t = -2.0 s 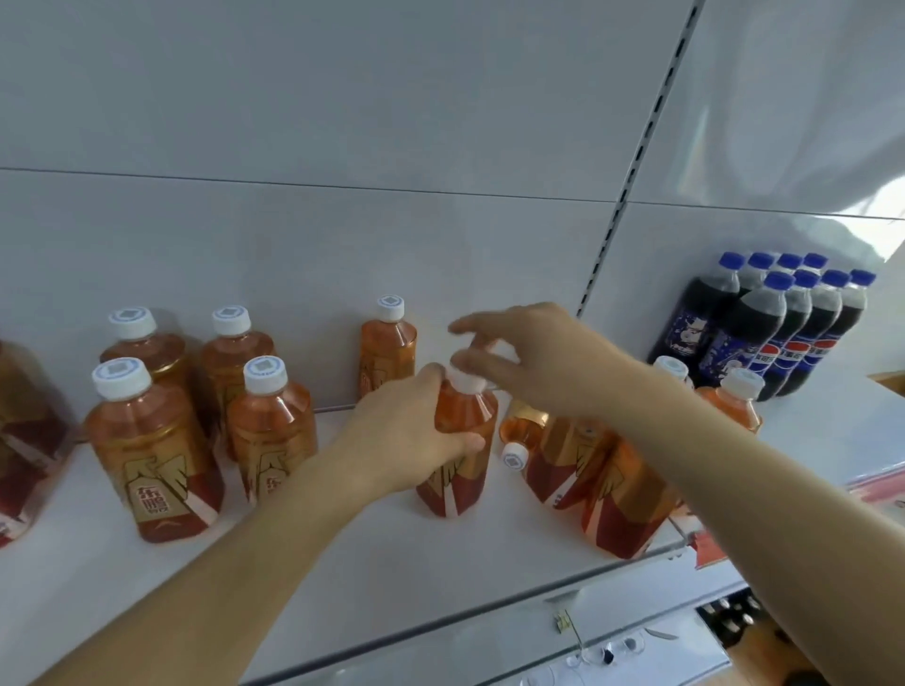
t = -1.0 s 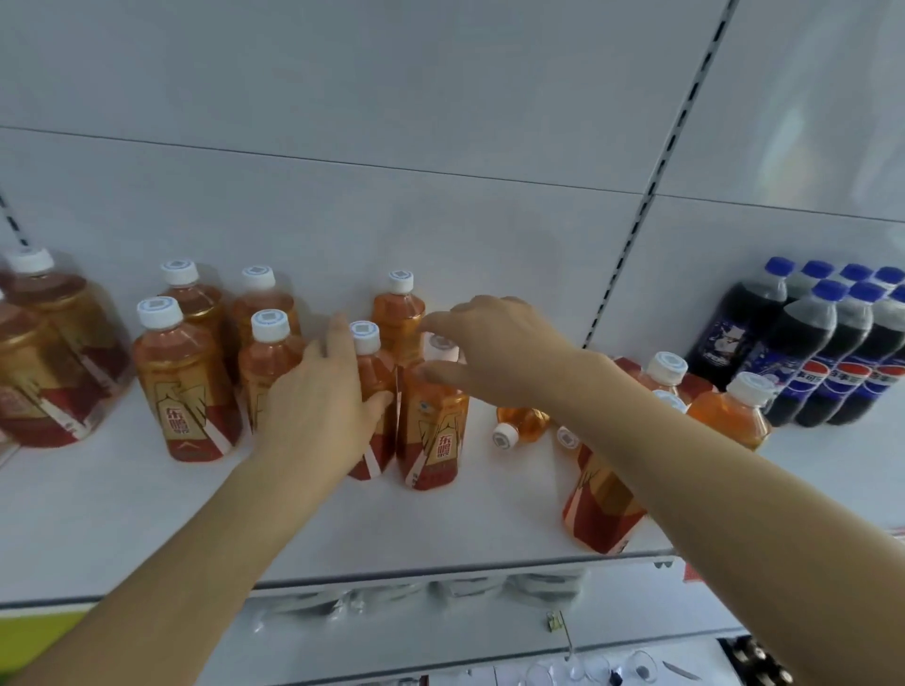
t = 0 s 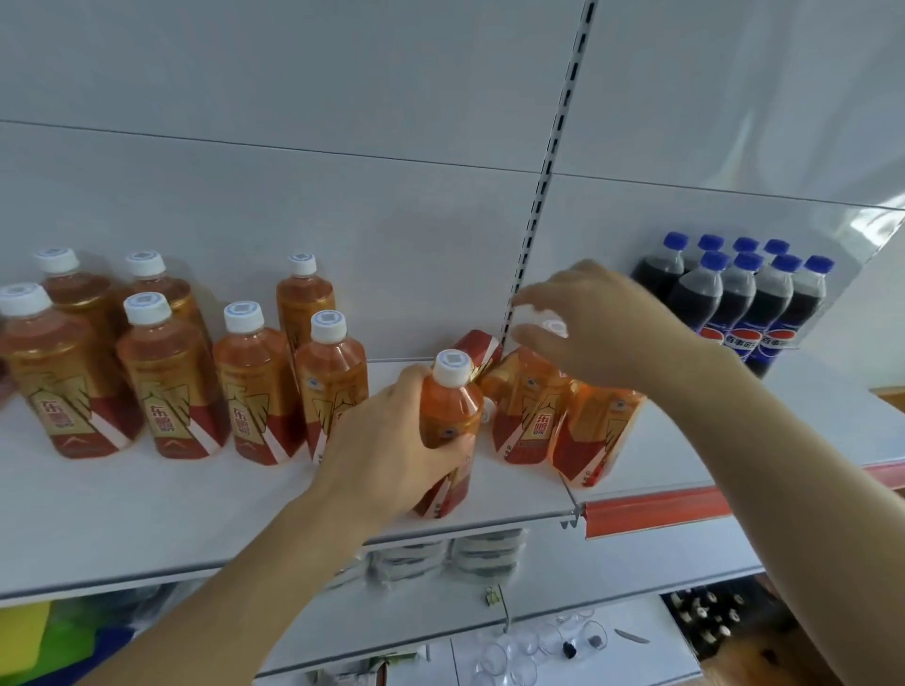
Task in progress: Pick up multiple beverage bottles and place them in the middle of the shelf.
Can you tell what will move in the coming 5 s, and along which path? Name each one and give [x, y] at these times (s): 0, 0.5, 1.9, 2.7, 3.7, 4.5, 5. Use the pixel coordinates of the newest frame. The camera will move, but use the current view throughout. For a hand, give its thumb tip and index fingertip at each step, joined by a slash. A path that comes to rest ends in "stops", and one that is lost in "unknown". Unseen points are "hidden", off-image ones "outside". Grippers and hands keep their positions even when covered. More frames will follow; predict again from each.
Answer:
orange drink bottle with white cap: [447, 438] [320, 460] [201, 447] stops
orange drink bottle with white cap: [533, 403] [459, 436] [313, 455] stops
orange drink bottle with white cap: [474, 354] [474, 354] [474, 354] [462, 361] [418, 358] [416, 317] [416, 317]
orange drink bottle with white cap: [436, 393] [436, 393] [436, 393] [532, 362] [467, 350] [474, 325] [474, 325]
left hand: [476, 433]/[436, 363] [345, 460]/[320, 383] [470, 425]/[455, 375] [429, 372]/[417, 364] [414, 294]/[425, 274] [561, 408]/[538, 371] [542, 402]/[537, 393]
right hand: [505, 331]/[504, 298] [467, 378]/[471, 348] [589, 382]/[588, 320] [487, 418]/[482, 399] [472, 291]/[487, 306] [606, 359]/[584, 335] [612, 363]/[592, 333]

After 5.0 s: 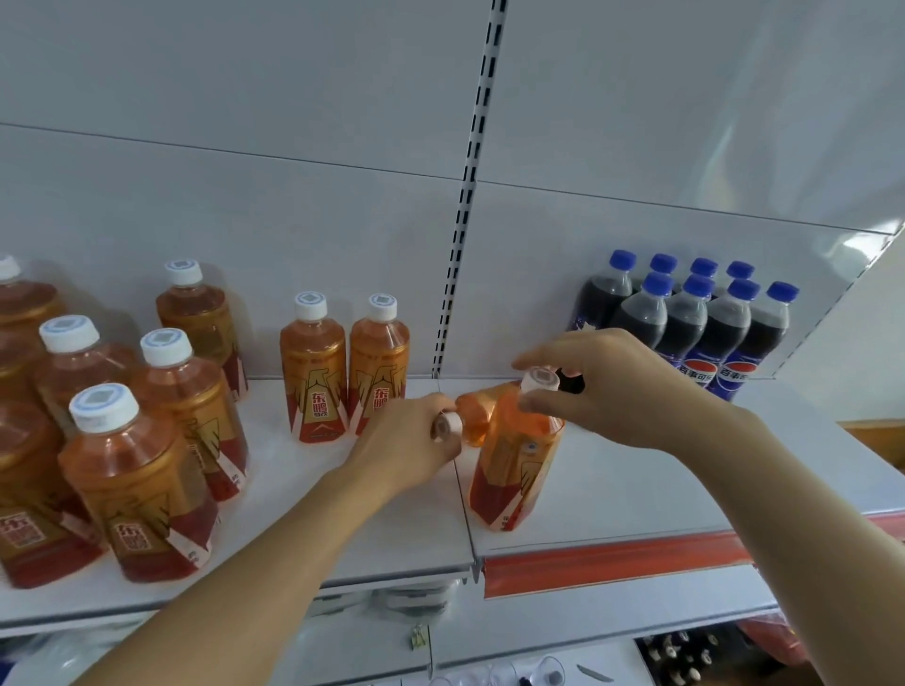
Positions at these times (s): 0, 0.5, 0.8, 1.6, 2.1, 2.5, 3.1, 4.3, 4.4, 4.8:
orange drink bottle with white cap: [17, 368] [17, 368] [17, 368] [17, 368] [17, 368] [17, 368] outside outside outside outside
orange drink bottle with white cap: [515, 455] [468, 447] [393, 433] [388, 407] stops
orange drink bottle with white cap: [481, 412] [350, 438] [322, 440] [288, 425] [263, 415] stops
left hand: [460, 434]/[458, 423] [366, 368]/[358, 372] [333, 363]/[340, 344] outside outside outside outside outside outside outside
right hand: [516, 400]/[505, 362] [457, 387]/[453, 356] [374, 368]/[384, 342] [99, 434]/[139, 346] outside outside outside outside outside outside

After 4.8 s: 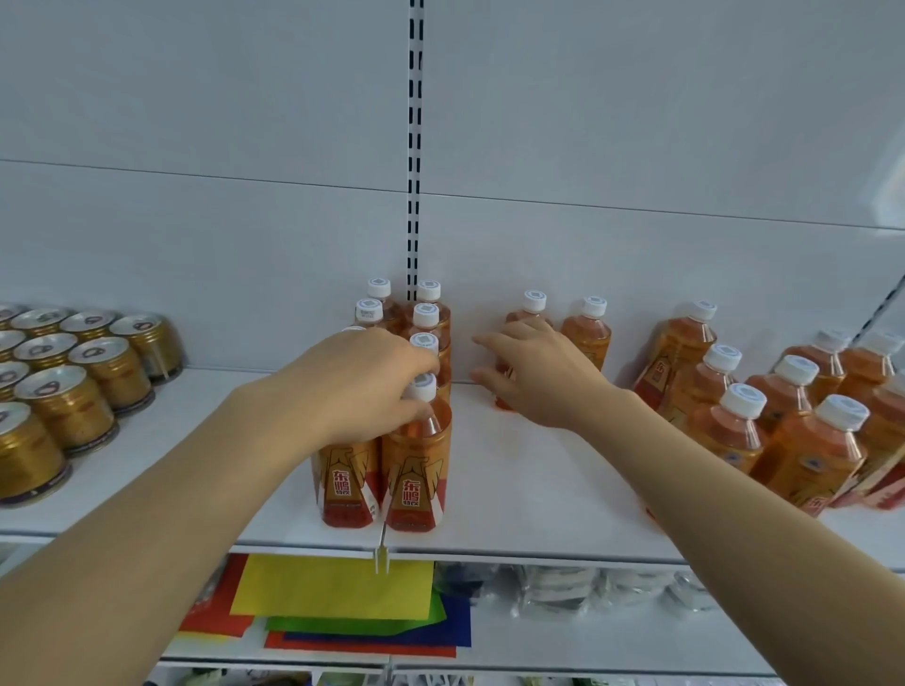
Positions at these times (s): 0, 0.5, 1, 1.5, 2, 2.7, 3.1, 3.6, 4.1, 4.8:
orange drink bottle with white cap: [526, 332] [523, 360] [516, 362] [466, 351] [465, 328] [476, 310] stops
orange drink bottle with white cap: [585, 339] [574, 364] [571, 364] [509, 378] [479, 377] [484, 336] stops
orange drink bottle with white cap: [699, 388] [699, 388] [699, 388] [699, 388] [699, 388] [699, 388] [699, 388] [716, 397] [610, 420] [509, 413]
orange drink bottle with white cap: [721, 438] [721, 438] [721, 438] [721, 438] [721, 438] [721, 438] [721, 438] [711, 471] [557, 456] [485, 457]
left hand: [426, 405]/[427, 390] [542, 348]/[530, 322] [525, 317]/[516, 311] [469, 303]/[458, 304] [456, 298]/[459, 301] [483, 273]/[485, 250] [635, 331]/[621, 305] [745, 417]/[732, 386] [564, 403]/[571, 374] [497, 410]/[502, 387]
right hand: [479, 372]/[481, 341] [586, 330]/[582, 295] [580, 318]/[565, 302] [512, 335]/[496, 316] [489, 331]/[482, 316] [517, 325]/[523, 298] [697, 349]/[686, 329] [707, 370]/[699, 345] [609, 358]/[592, 334] [496, 351]/[476, 340]

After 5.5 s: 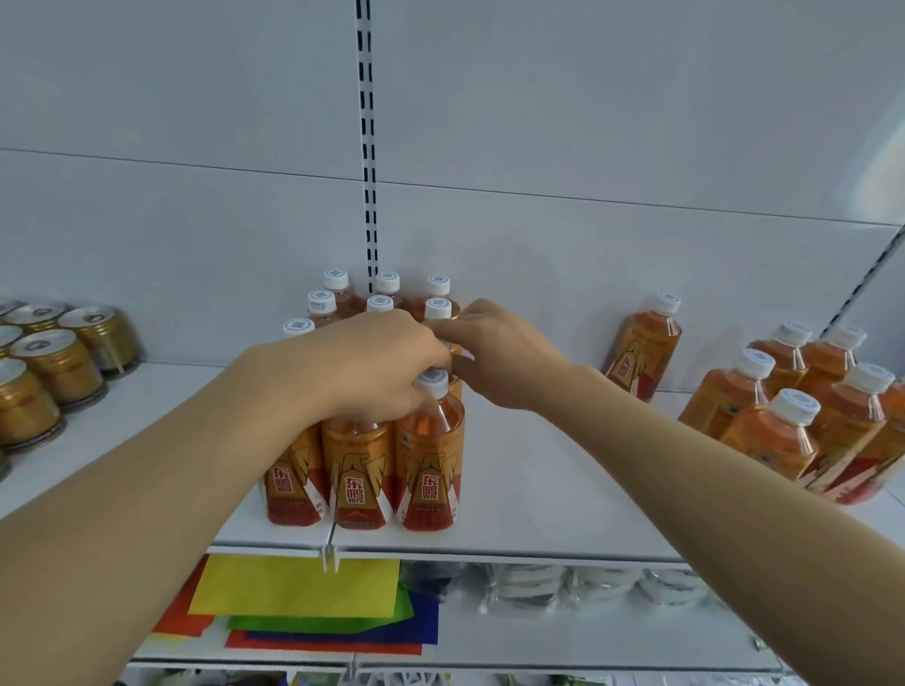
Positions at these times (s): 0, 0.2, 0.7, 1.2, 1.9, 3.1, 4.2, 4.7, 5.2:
orange drink bottle with white cap: [450, 389] [451, 388] [471, 365] stops
orange drink bottle with white cap: [725, 397] [725, 397] [725, 397] [725, 397] [622, 400] [484, 337] [499, 323] [494, 310] [494, 310]
orange drink bottle with white cap: [771, 443] [771, 443] [771, 443] [771, 443] [600, 431] [508, 365] [502, 366] [508, 342] [508, 342]
left hand: [441, 403]/[439, 387] [444, 403]/[449, 384] [641, 408]/[623, 370] [786, 384]/[758, 403] [610, 384]/[593, 359] [491, 335]/[491, 319] [516, 325]/[509, 293] [642, 323]/[621, 295] [660, 317]/[651, 307]
right hand: [447, 358]/[422, 340] [446, 366]/[432, 333] [673, 380]/[661, 345] [791, 360]/[754, 335] [618, 354]/[605, 330] [483, 303]/[468, 287] [496, 404]/[508, 347] [660, 367]/[666, 328] [843, 395]/[811, 356]

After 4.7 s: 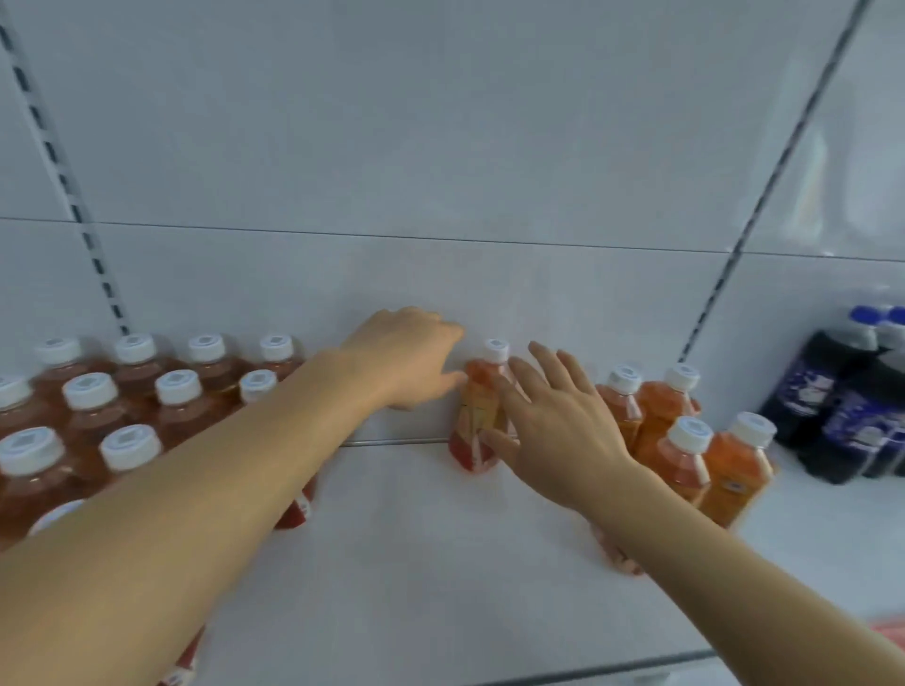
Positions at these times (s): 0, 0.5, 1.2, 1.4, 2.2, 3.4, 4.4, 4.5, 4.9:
orange drink bottle with white cap: [481, 407] [486, 414] [342, 584] [273, 605] [221, 616] [217, 634] hidden hidden hidden
orange drink bottle with white cap: [618, 406] [618, 406] [618, 406] [618, 406] [618, 406] [618, 406] [620, 446] [618, 444] [508, 471]
orange drink bottle with white cap: [666, 406] [666, 406] [666, 406] [666, 406] [666, 406] [666, 406] [644, 432] [640, 429] [558, 425]
orange drink bottle with white cap: [665, 481] [664, 504] [469, 541] [385, 547] [261, 499] hidden [286, 509] stops
left hand: [466, 376]/[451, 341] [499, 363]/[493, 350] [357, 495]/[377, 448] [289, 526]/[309, 469] [230, 535]/[249, 482] [302, 510]/[313, 421] [627, 391]/[604, 381] [614, 388]/[599, 384] [494, 419]/[490, 396]
right hand: [486, 428]/[502, 377] [668, 456]/[642, 406] [468, 456]/[453, 417] [379, 459]/[375, 420] [255, 447]/[253, 430] [328, 606]/[356, 495] [664, 387]/[639, 354] [657, 387]/[633, 358] [551, 377]/[537, 353]

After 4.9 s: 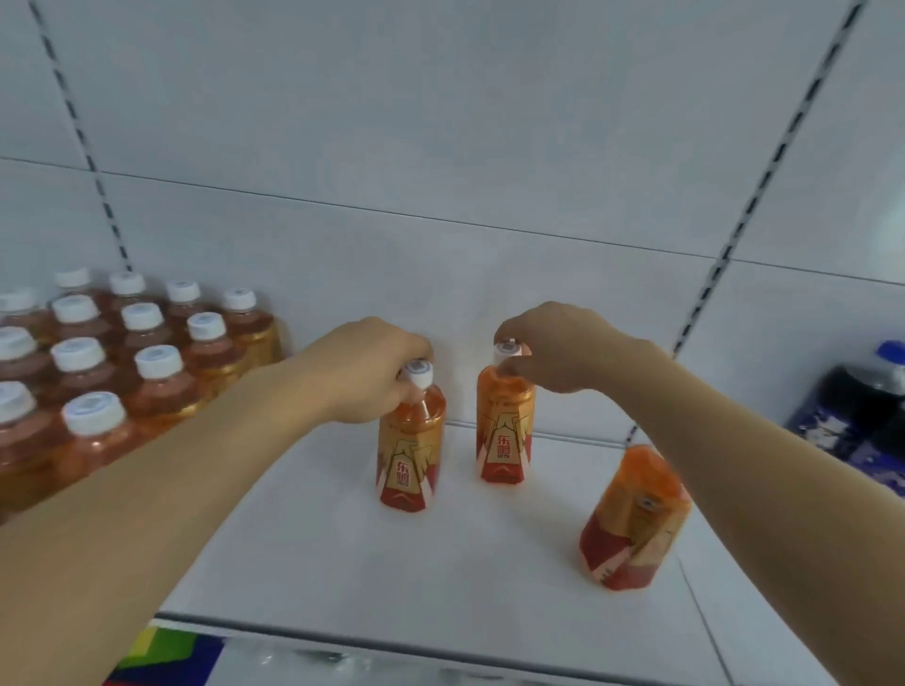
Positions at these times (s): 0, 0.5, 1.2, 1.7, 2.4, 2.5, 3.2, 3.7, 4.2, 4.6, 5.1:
orange drink bottle with white cap: [635, 516] [635, 516] [635, 516] [635, 516] [635, 516] [635, 516] [635, 516] [542, 522] [283, 488] [239, 445] [220, 444]
orange drink bottle with white cap: [410, 441] [249, 415] [252, 397] [260, 393] [269, 396] [268, 397] [276, 374] stops
orange drink bottle with white cap: [505, 417] [346, 379] [311, 358] [306, 342] [311, 340] [312, 348] [310, 333] stops
left hand: [418, 392]/[424, 372] [294, 370]/[299, 366] [273, 361]/[289, 340] [284, 358]/[293, 335] [293, 350]/[306, 310] [302, 346]/[314, 302] [499, 431]/[498, 361] [442, 471]/[438, 401] [229, 476]/[221, 352] [185, 470]/[194, 346] [242, 414]/[247, 330]
right hand: [497, 365]/[494, 341] [343, 333]/[351, 315] [307, 313]/[313, 315] [314, 399]/[324, 342] [295, 440]/[330, 378] [302, 440]/[337, 378] [623, 482]/[622, 402] [550, 452]/[531, 423] [272, 417]/[286, 380] [240, 379]/[252, 354] [286, 379]/[309, 334]

